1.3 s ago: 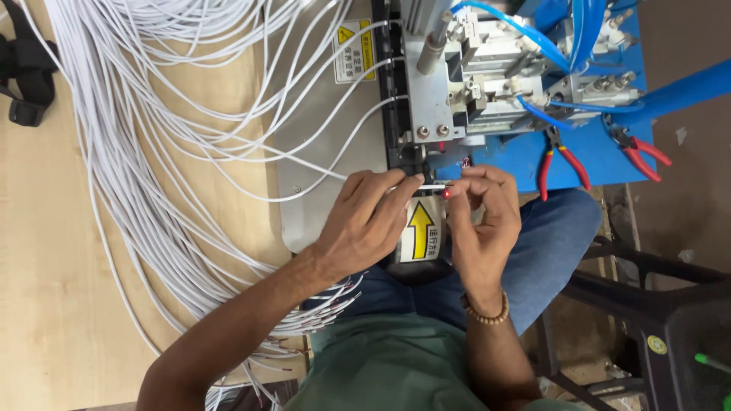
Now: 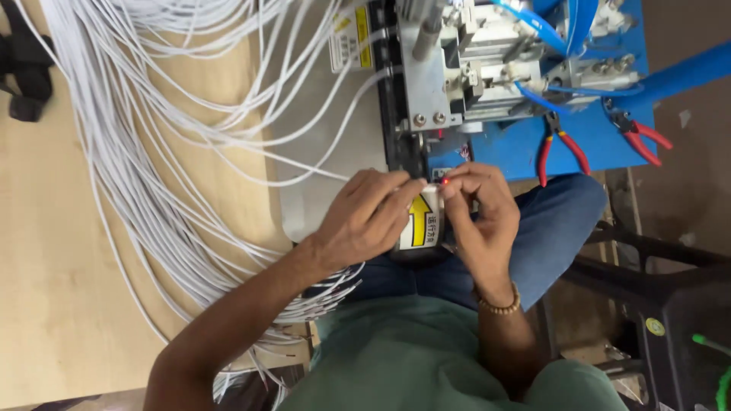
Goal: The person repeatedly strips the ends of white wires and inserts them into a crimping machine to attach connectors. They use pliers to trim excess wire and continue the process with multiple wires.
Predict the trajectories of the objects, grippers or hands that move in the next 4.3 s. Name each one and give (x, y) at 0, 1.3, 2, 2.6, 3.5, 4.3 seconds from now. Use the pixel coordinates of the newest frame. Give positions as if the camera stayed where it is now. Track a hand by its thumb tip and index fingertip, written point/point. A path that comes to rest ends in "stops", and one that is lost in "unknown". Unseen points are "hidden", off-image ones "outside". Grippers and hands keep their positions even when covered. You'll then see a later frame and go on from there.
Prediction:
left hand: (405, 208)/(417, 181) (404, 198)/(416, 166) (400, 197)/(416, 172) (404, 201)/(417, 177) (401, 211)/(403, 204) (384, 204)/(408, 168)
right hand: (443, 196)/(443, 194) (442, 192)/(445, 186) (445, 201)/(448, 194) (447, 201)/(447, 195) (438, 221)/(439, 216) (446, 173)/(443, 171)

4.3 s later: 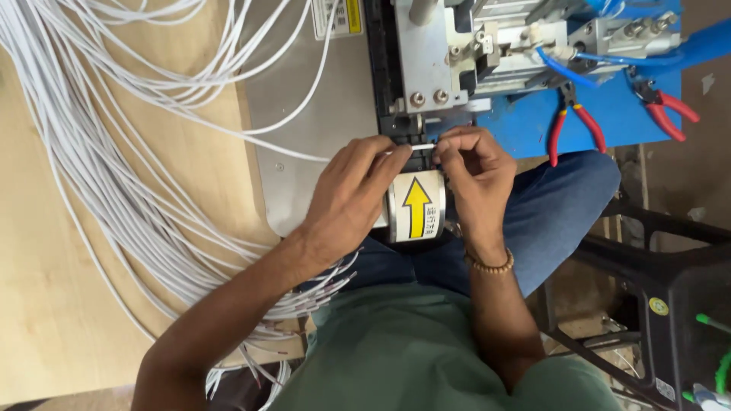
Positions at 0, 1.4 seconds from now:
left hand: (378, 185)/(404, 146) (393, 179)/(407, 146)

